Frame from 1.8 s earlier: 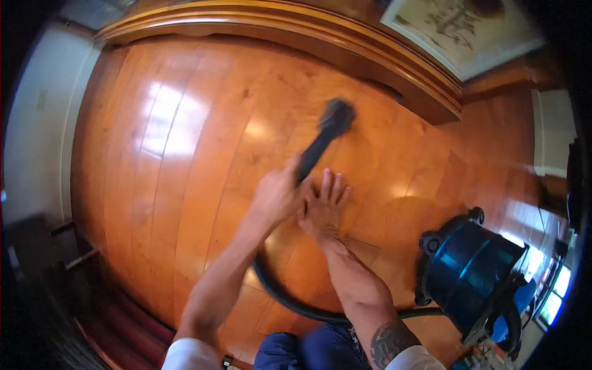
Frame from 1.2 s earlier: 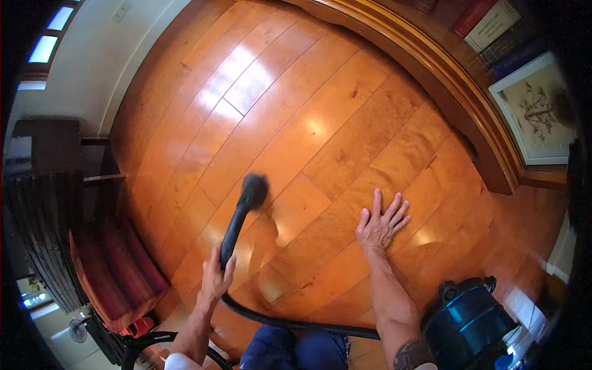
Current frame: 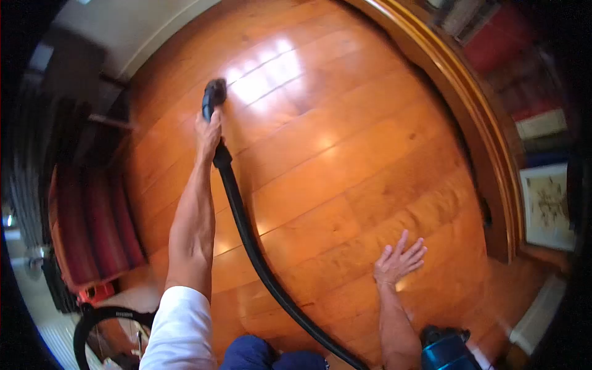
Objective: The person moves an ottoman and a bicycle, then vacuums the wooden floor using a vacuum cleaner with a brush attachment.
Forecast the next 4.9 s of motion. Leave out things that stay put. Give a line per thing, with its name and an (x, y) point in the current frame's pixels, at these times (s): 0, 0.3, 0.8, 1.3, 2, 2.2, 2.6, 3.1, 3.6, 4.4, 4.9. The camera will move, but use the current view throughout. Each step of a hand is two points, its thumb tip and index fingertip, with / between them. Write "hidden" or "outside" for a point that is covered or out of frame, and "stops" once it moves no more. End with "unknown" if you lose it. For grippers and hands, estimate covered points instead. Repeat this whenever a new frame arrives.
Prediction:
black vacuum hose with brush attachment: (210, 102) (395, 86) (469, 249) (447, 268) (332, 320) (390, 291) (273, 331) (240, 309) (179, 320) (196, 344) (202, 352)
left hand: (218, 109)/(213, 116) (395, 102)/(385, 96) (451, 260)/(455, 246) (426, 279)/(438, 260) (302, 344)/(306, 326) (364, 315)/(367, 298) (271, 360)/(262, 345) (246, 328)/(233, 318) (190, 332)/(185, 328) (208, 359)/(200, 354) (214, 362)/(210, 359)
right hand: (390, 246)/(408, 233) (391, 246)/(409, 233) (384, 252)/(408, 238) (391, 248)/(409, 234) (381, 318)/(396, 309) (384, 312)/(399, 302) (381, 309)/(397, 299) (382, 307)/(396, 299) (274, 326)/(279, 319) (278, 325)/(285, 318) (276, 324)/(285, 318)

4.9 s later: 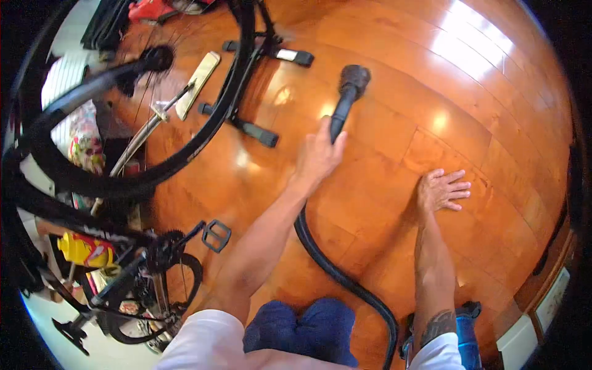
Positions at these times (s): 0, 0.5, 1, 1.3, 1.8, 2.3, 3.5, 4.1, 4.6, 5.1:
black vacuum hose with brush attachment: (344, 106) (234, 197) (324, 221) (318, 256) (382, 278) (406, 313) (387, 360) (398, 366) (396, 354) outside
blue canister vacuum cleaner: (464, 338) (464, 338) (464, 338) (464, 338) (464, 338) (464, 338) outside outside stops
left hand: (343, 136)/(332, 127) (241, 221)/(236, 215) (309, 251)/(306, 236) (299, 285)/(299, 272) (359, 289)/(361, 277) (388, 319)/(392, 307) (371, 361)/(379, 355) (387, 366)/(397, 362) (378, 361)/(390, 354) outside
right hand: (443, 171)/(465, 172) (374, 235)/(394, 226) (375, 238)/(397, 231) (374, 243)/(394, 235) outside unknown

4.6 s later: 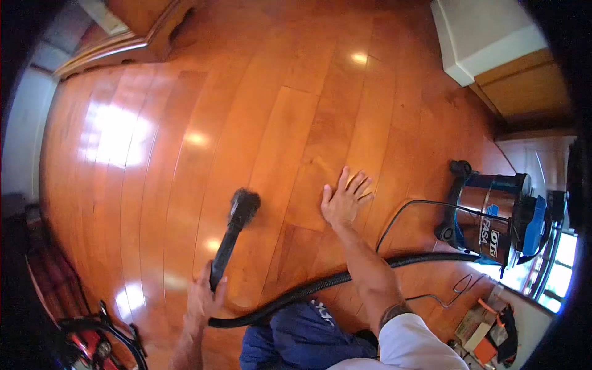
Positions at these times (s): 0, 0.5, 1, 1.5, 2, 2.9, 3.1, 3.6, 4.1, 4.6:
black vacuum hose with brush attachment: (229, 239) (326, 92) (395, 140) (435, 124) (385, 51) (295, 0) (263, 43) (237, 8) (196, 22) (250, 95)
left hand: (227, 276)/(216, 258) (325, 113)/(312, 111) (381, 158)/(378, 141) (429, 138)/(423, 124) (386, 61)/(373, 56) (299, 7)/(287, 8) (268, 62)/(251, 60) (242, 15)/(231, 20) (202, 32)/(195, 37) (253, 125)/(239, 123)
right hand: (330, 185)/(351, 169) (330, 186)/(351, 168) (393, 167)/(408, 160) (393, 171)/(407, 162) (395, 169)/(408, 160) (328, 95)/(351, 88) stops

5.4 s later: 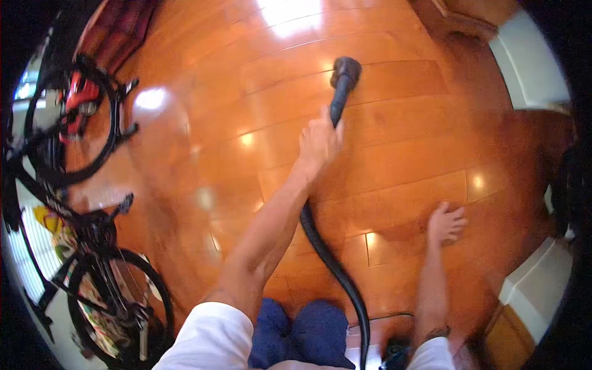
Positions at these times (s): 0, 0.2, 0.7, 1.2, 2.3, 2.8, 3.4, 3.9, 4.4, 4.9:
black vacuum hose with brush attachment: (340, 94) (287, 181) (199, 129) (185, 204) (206, 252) (184, 307) (171, 303) (176, 310) (184, 315) (222, 352)
left hand: (337, 127)/(325, 116) (285, 219)/(275, 203) (206, 152)/(199, 154) (192, 231)/(189, 230) (215, 267)/(208, 261) (193, 321)/(193, 319) (178, 312)/(180, 310) (183, 324)/(184, 324) (189, 324)/(189, 321) (225, 368)/(221, 363)
right hand: (445, 203)/(461, 209) (354, 199)/(379, 188) (313, 200)/(333, 185) (316, 200)/(336, 186) (312, 213)/(333, 201) (253, 264)/(260, 258) (254, 262)/(260, 257) (253, 262)/(261, 256) (251, 298)/(254, 289) (253, 298)/(255, 291)

